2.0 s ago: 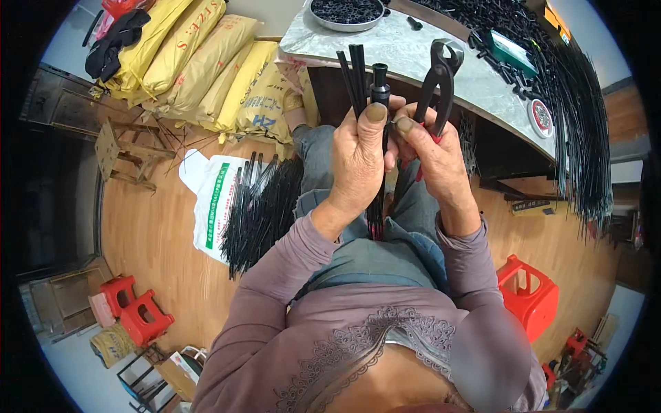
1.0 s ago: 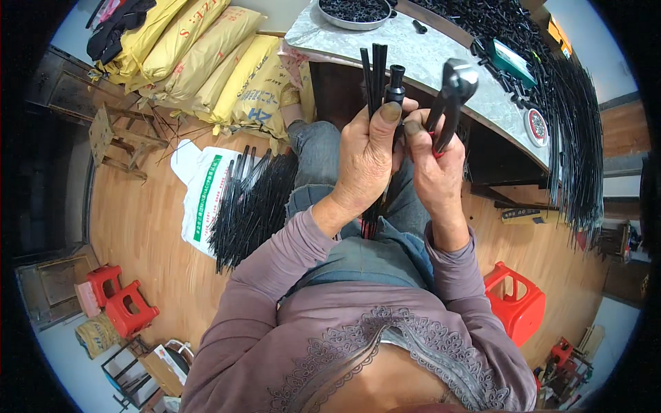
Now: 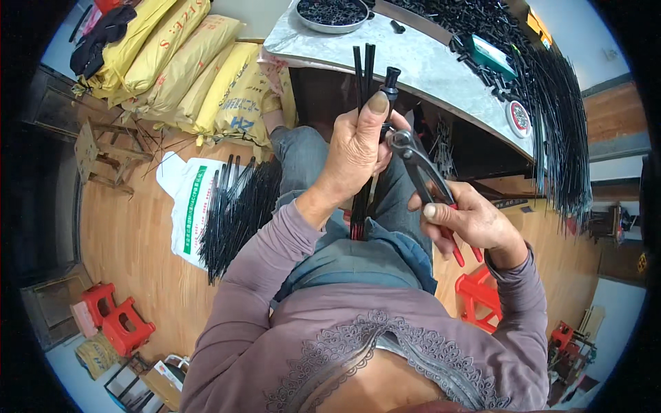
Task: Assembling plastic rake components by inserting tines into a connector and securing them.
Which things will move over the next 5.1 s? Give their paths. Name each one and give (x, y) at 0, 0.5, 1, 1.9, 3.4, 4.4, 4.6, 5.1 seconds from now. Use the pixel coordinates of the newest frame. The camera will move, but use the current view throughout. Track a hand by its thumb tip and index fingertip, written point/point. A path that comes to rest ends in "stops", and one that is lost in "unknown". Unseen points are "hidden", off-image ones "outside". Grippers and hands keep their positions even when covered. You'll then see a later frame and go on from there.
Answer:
red-handled pincers: (434, 188) (441, 189) (446, 181) (464, 80) (469, 85) stops
black tine assembly with connector: (369, 155) (372, 159) (369, 160) (321, 61) (395, 164) (396, 150) (389, 143) (380, 129)
left hand: (376, 97)/(402, 135) (375, 96)/(401, 137) (366, 91)/(398, 133) (343, 12)/(338, 17) (420, 137)/(421, 128) (402, 90)/(400, 108) (395, 80)/(394, 94) (341, 24)/(330, 19)
right hand: (425, 209)/(415, 207) (423, 204)/(424, 220) (436, 196)/(428, 197) (444, 80)/(465, 80) (400, 147)/(403, 146) (386, 131)/(383, 129) (385, 128)/(380, 124) (383, 115)/(378, 115)

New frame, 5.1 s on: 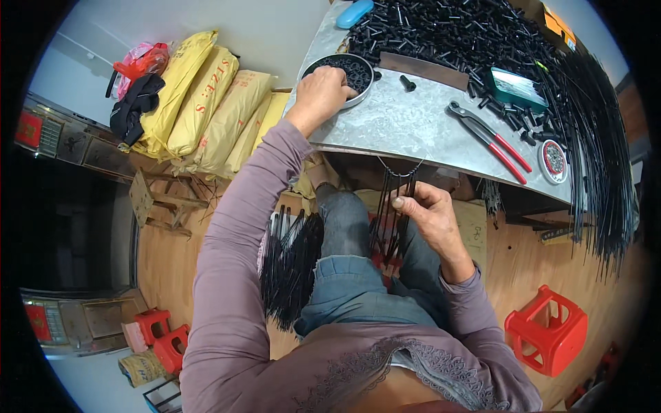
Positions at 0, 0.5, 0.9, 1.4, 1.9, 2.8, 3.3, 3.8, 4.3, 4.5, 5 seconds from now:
black tine assembly with connector: (393, 215) (389, 216) (390, 213) (387, 224) (397, 222) (395, 222) (398, 222) (398, 223) (399, 226) stops
small black round connector: hidden hidden (381, 103) (384, 168) (395, 164) (395, 160) (399, 164) (402, 166) (407, 169) (403, 167) (400, 169)
left hand: (351, 91)/(341, 85) (351, 97)/(344, 90) (380, 90)/(387, 98) (376, 160)/(393, 158) (389, 154)/(391, 153) (394, 146)/(399, 146) (399, 149)/(400, 151) (401, 149)/(396, 152) (404, 167)/(401, 157) (409, 180)/(404, 159) (405, 183)/(401, 161)

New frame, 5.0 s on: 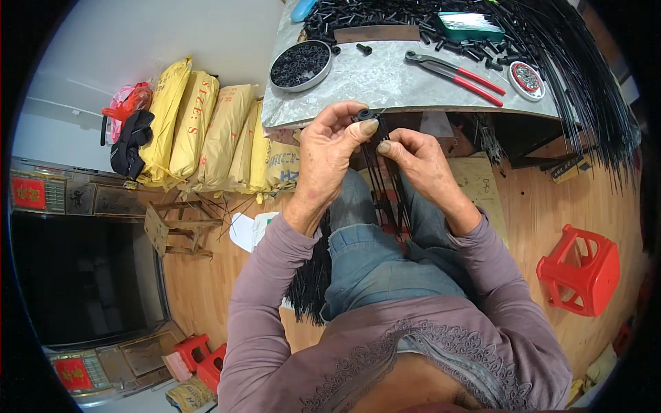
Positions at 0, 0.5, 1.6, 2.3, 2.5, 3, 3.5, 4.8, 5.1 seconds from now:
red-handled pincers: (455, 75) (455, 75) (455, 75) (455, 75) (455, 75) (458, 72) (438, 110) (429, 177) (427, 207)
black tine assembly with connector: (384, 173) (389, 180) (371, 188) (361, 199) (370, 203) (362, 200) (350, 199) (362, 212) (363, 216)
small black round connector: (365, 115) (375, 131) (347, 137) (342, 147) (348, 155) (339, 156) (341, 145) (348, 165) (358, 174)
left hand: (372, 125)/(365, 109) (365, 132)/(378, 120) (366, 144)/(360, 137) (316, 135)/(357, 150) (316, 132)/(359, 156) (309, 134)/(351, 158) (313, 124)/(366, 148) (319, 142)/(363, 163) (337, 146)/(374, 167)
right hand: (380, 146)/(383, 155) (383, 159)/(395, 165) (371, 162)/(377, 169) (362, 141)/(370, 125) (365, 147)/(374, 145) (463, 83)/(473, 77) (450, 128)/(455, 118) (435, 204)/(426, 180) (437, 234)/(438, 223)

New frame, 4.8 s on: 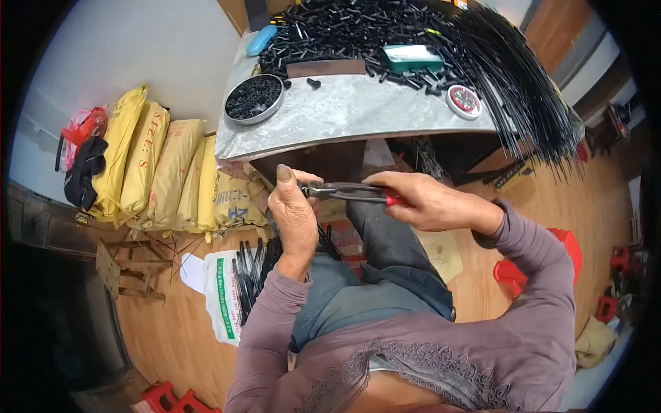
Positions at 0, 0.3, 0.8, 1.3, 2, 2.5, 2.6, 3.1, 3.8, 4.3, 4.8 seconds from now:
red-handled pincers: (380, 195) (379, 223) (385, 227) (367, 235) (375, 211) (468, 91) (462, 92) (465, 86) (459, 86) (462, 72) (308, 155)
black tine assembly with connector: (320, 233) (321, 237) (318, 240) (313, 241) (316, 234) (334, 225) (334, 224) (333, 221) (335, 219) (339, 214) (306, 221)
small black round connector: (304, 190) (314, 198) (319, 201) (310, 197) (311, 192) (312, 189) (313, 189) (313, 187) (315, 186) (321, 186) (293, 184)
left hand: (278, 169)/(317, 189) (294, 172)/(327, 192) (296, 174)/(331, 198) (281, 172)/(327, 194) (285, 173)/(324, 190) (290, 164)/(332, 184) (291, 162)/(333, 184) (292, 161)/(333, 182) (296, 162)/(332, 183) (298, 172)/(346, 178) (285, 185)/(310, 164)
right hand: (388, 219)/(377, 199) (393, 246)/(392, 237) (405, 243)/(402, 238) (370, 240)/(363, 249) (380, 219)/(388, 219) (465, 95)/(470, 92) (460, 96)/(465, 93) (462, 92)/(467, 91) (459, 93)/(464, 86) (452, 82)/(458, 95) (309, 171)/(312, 180)

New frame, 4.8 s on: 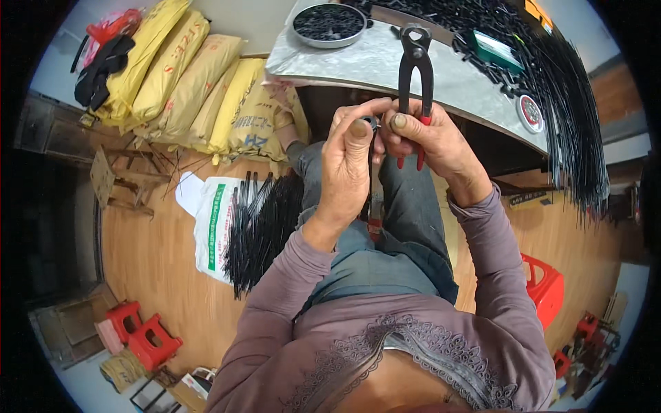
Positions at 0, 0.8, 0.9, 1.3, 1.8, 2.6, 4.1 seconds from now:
red-handled pincers: (415, 98) (399, 100) (400, 100) (406, 104) (406, 104) (404, 106) (425, 193)
black tine assembly with connector: (370, 170) (359, 178) (359, 178) (363, 180) (362, 182) (361, 185) (343, 180)
small black round connector: (369, 124) (363, 127) (362, 127) (367, 127) (367, 127) (365, 128) (343, 127)
right hand: (393, 116)/(386, 127) (376, 120)/(367, 130) (377, 120)/(368, 130) (380, 122)/(378, 134) (379, 122)/(378, 135) (379, 121)/(376, 134) (412, 208)/(395, 196)

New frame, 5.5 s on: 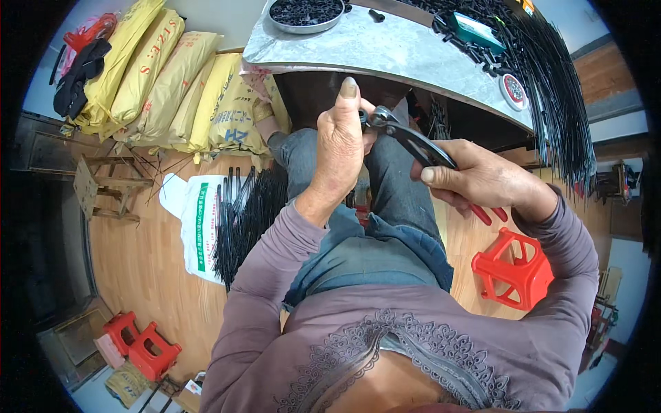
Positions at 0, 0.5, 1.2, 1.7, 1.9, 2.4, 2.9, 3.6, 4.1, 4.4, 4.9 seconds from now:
red-handled pincers: (436, 160) (439, 160) (468, 75) (476, 80) stops
black tine assembly with connector: (357, 165) (370, 163) (195, 183) (240, 200) hidden hidden hidden hidden hidden hidden hidden
small black round connector: (362, 118) (378, 116) hidden hidden hidden hidden hidden hidden hidden hidden hidden
bunch of thin black tines: hidden hidden hidden hidden hidden (548, 94) (561, 66) outside hidden outside outside
left hand: (341, 82)/(377, 126) (361, 80)/(393, 126) (154, 106)/(157, 97) (238, 184)/(222, 179) (240, 162)/(224, 156) (233, 131)/(218, 122) (238, 123)/(229, 114) outside unknown
right hand: (421, 179)/(424, 183) (425, 177)/(432, 173) (458, 74)/(474, 73) (543, 87)/(549, 88) (544, 86)/(547, 86) (545, 87)/(546, 87) (551, 48)/(558, 59) outside outside (386, 3)/(388, 14) outside

